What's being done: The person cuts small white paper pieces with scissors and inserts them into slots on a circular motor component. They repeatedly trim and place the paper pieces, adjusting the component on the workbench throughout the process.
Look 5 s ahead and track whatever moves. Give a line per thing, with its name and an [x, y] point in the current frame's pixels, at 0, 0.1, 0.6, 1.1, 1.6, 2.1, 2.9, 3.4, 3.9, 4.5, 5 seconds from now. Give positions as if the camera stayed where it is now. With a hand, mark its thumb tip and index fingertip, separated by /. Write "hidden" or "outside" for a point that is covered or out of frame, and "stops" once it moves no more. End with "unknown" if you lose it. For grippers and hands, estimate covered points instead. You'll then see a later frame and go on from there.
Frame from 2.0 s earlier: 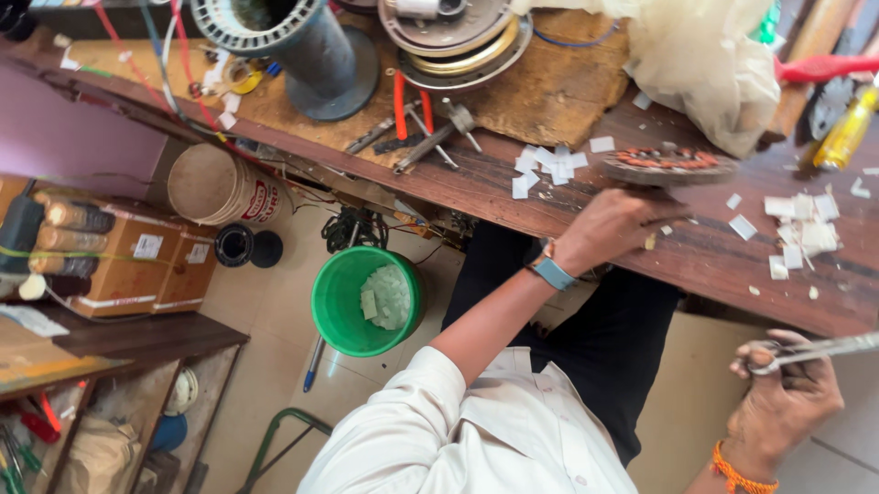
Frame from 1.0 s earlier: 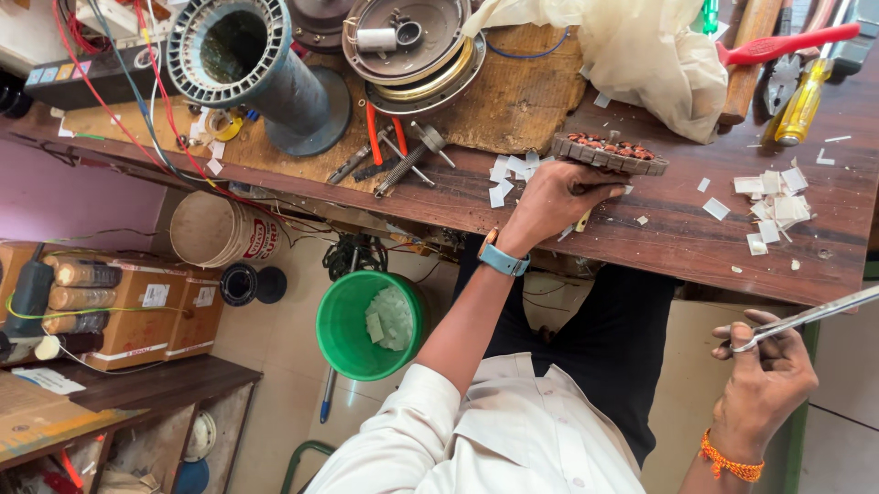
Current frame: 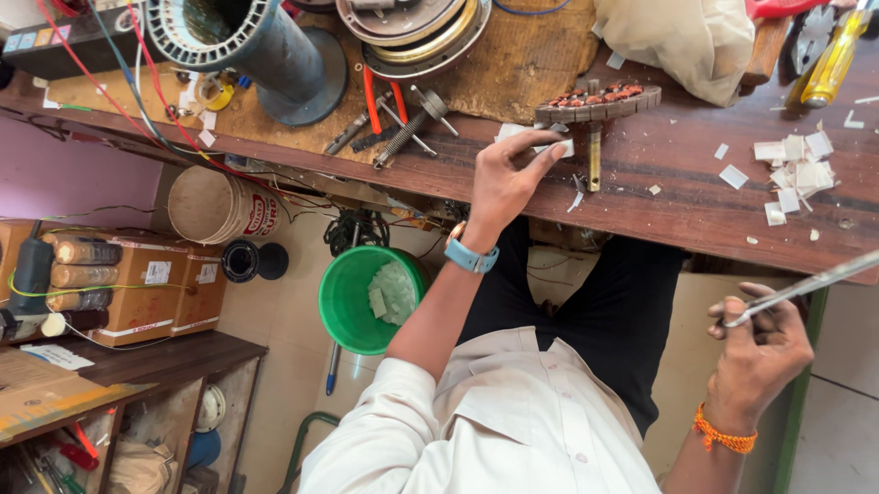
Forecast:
steel scissors: [802, 287] [789, 280] [626, 310] [629, 312] [637, 307] [632, 306] [683, 292] [671, 273] [706, 259] [596, 270] [599, 269]
small white paper piece: [563, 148] [558, 170] [623, 256] [625, 265] [631, 261] [625, 259] [598, 310] [614, 293] [609, 267] [586, 232] [588, 234]
left hand: [559, 149]/[555, 138] [559, 172]/[556, 164] [617, 249]/[625, 243] [623, 258]/[628, 253] [631, 253]/[634, 251] [624, 246]/[628, 248] [600, 315]/[608, 292] [606, 293]/[613, 283] [609, 258]/[615, 247] [585, 225]/[589, 220] [587, 224]/[590, 222]
right hand: [728, 299]/[739, 292] [707, 303]/[720, 290] [593, 379]/[586, 326] [594, 384]/[592, 343] [603, 381]/[599, 337] [608, 375]/[609, 355] [612, 318]/[617, 297] [602, 299]/[638, 251] [611, 277]/[628, 261] [572, 352]/[564, 311] [571, 351]/[564, 309]

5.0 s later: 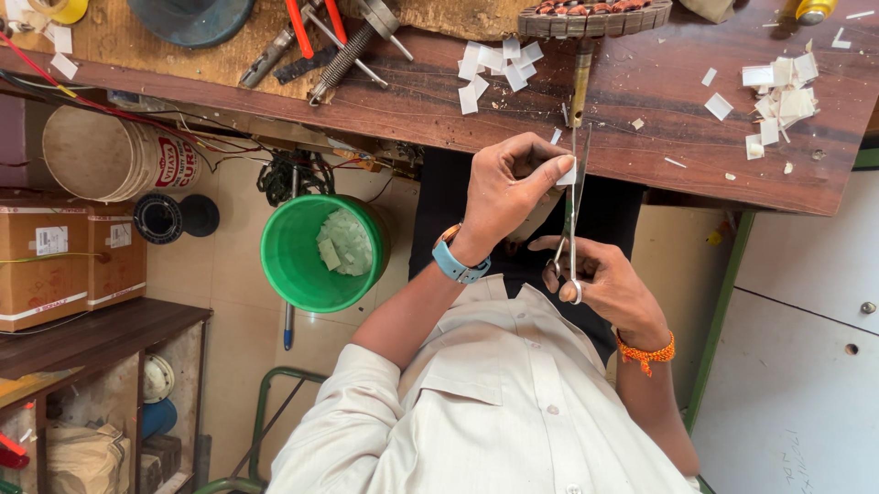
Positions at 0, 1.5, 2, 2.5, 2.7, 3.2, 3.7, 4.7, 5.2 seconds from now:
steel scissors: [574, 209] [582, 218] [722, 202] [734, 228] [697, 194] [629, 240] [601, 253] stops
small white paper piece: [566, 172] [572, 184] [574, 163] [612, 229] [615, 241] [611, 205] [599, 208] stops
left hand: [566, 161]/[567, 158] [574, 170]/[575, 172] [560, 171]/[563, 169] [600, 232]/[598, 221] [605, 240]/[628, 217] [599, 203]/[604, 190] [595, 200]/[598, 194] stops
right hand: [549, 297]/[536, 251] [561, 292]/[553, 271] [655, 262]/[628, 222] [618, 234]/[639, 210] [631, 237]/[633, 218] [598, 311]/[588, 265] [578, 324]/[575, 293] [574, 320]/[570, 293] [576, 316]/[570, 291]

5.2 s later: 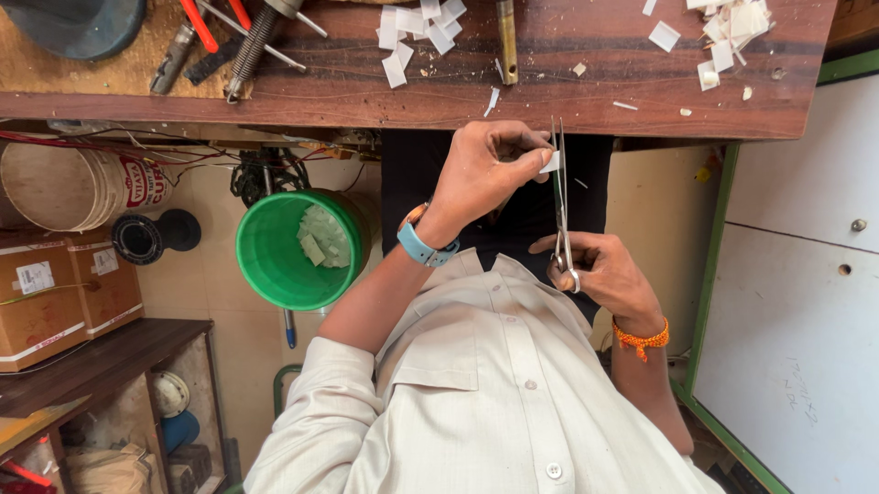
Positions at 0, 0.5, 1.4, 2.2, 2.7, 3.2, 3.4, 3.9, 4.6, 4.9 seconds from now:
steel scissors: [563, 209] [571, 204] [615, 20] stops
small white paper piece: [551, 162] [548, 157] [510, 167] [520, 178] [507, 190] [512, 177] [531, 167] [536, 162] [518, 182] [516, 181]
left hand: [543, 152]/[548, 153] [541, 149]/[546, 146] [502, 176]/[501, 167] [516, 176]/[521, 172] [499, 190]/[500, 187] [510, 176]/[495, 175] [529, 187]/[522, 167] [530, 172]/[526, 161] [510, 181]/[512, 180] [513, 183]/[508, 179]
right hand: [547, 276]/[541, 251] [556, 277]/[552, 260] [539, 166]/[538, 139] [530, 177]/[532, 173] [511, 190]/[512, 175] [517, 168]/[518, 158] [536, 157]/[530, 151] [544, 157]/[548, 143] [518, 189]/[526, 179] [525, 185]/[525, 172]

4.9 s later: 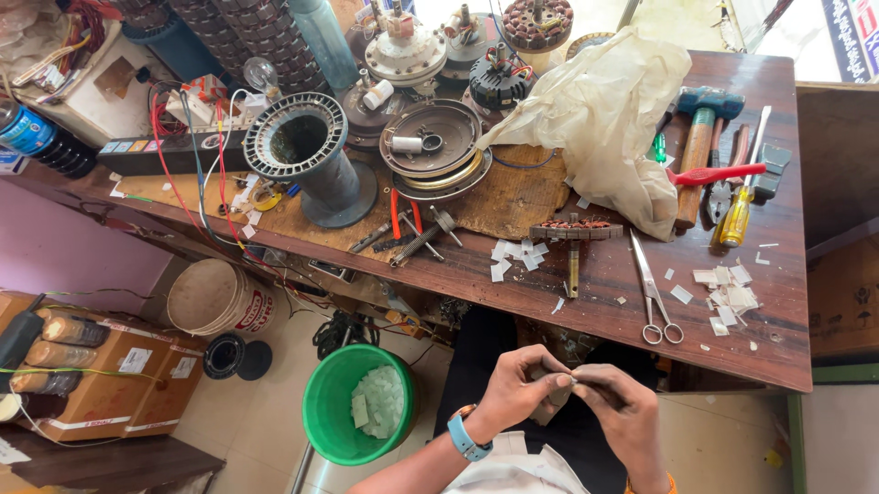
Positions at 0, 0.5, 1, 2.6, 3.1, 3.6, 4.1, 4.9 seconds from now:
small white paper piece: [573, 380] [585, 368] [550, 359] hidden [577, 356] [591, 356] [605, 356] [588, 356]
left hand: [571, 379]/[567, 376] [578, 385]/[584, 367] [543, 366]/[544, 368] [568, 382]/[573, 355] [568, 363]/[582, 350] [584, 368]/[587, 346] [590, 369]/[592, 350] [574, 374]/[578, 357]
right hand: [580, 387]/[581, 377] [595, 369]/[593, 363] [628, 364]/[609, 406] [576, 351]/[589, 322] unknown

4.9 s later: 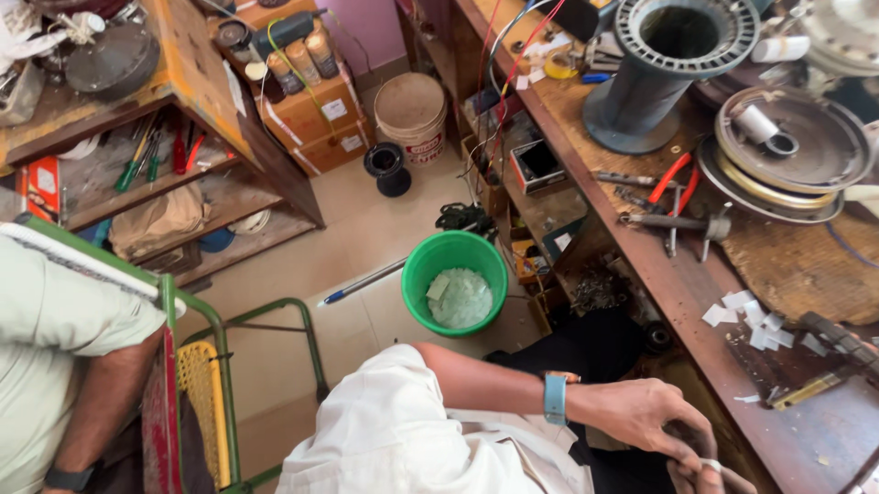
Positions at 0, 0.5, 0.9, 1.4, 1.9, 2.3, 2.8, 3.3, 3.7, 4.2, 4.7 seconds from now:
round motor stator with copper windings and shaft: [845, 346] [845, 346] [845, 346] [845, 346] [845, 346] [845, 346] [845, 346] [855, 394] [865, 423] [870, 426] outside
small white paper piece: [710, 465] outside outside outside outside outside outside outside outside [834, 456] [838, 457]
left hand: [689, 466]/[704, 458] outside outside outside outside outside [780, 396]/outside [826, 387]/[865, 375] [833, 429]/outside [832, 419]/outside [853, 430]/outside
right hand: [708, 449]/[704, 451] outside outside outside outside outside outside outside outside [855, 463]/[859, 466] [855, 460]/[859, 465]

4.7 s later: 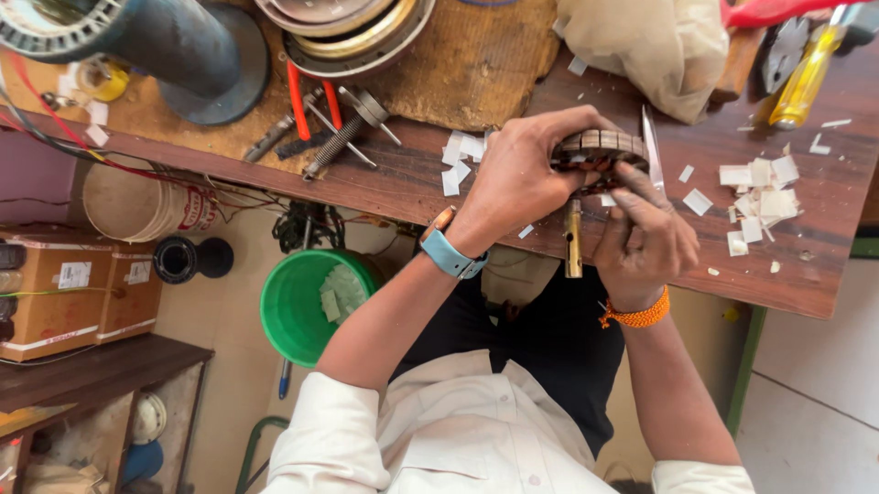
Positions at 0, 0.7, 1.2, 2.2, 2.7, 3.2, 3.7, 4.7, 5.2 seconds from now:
round motor stator with copper windings and shaft: [597, 154] [592, 157] [597, 171] [613, 166] [619, 160] [622, 158] [624, 156] [641, 168] hidden
small white paper piece: [607, 200] [592, 210] [586, 217] [642, 179] [634, 173] [641, 168] [646, 164] hidden hidden
left hand: [595, 169]/[607, 132] [598, 173]/[621, 139] [588, 191]/[603, 155] [609, 187]/[603, 161] [617, 182]/[598, 163] [624, 180]/[600, 164] [620, 179]/[597, 161] [626, 177]/[650, 142] unknown
right hand: [618, 190]/[623, 192] [602, 197]/[614, 202] [600, 203]/[607, 211] [649, 173]/[666, 177] [643, 172]/[656, 173] [649, 171]/[660, 172] [650, 172]/[649, 166] unknown

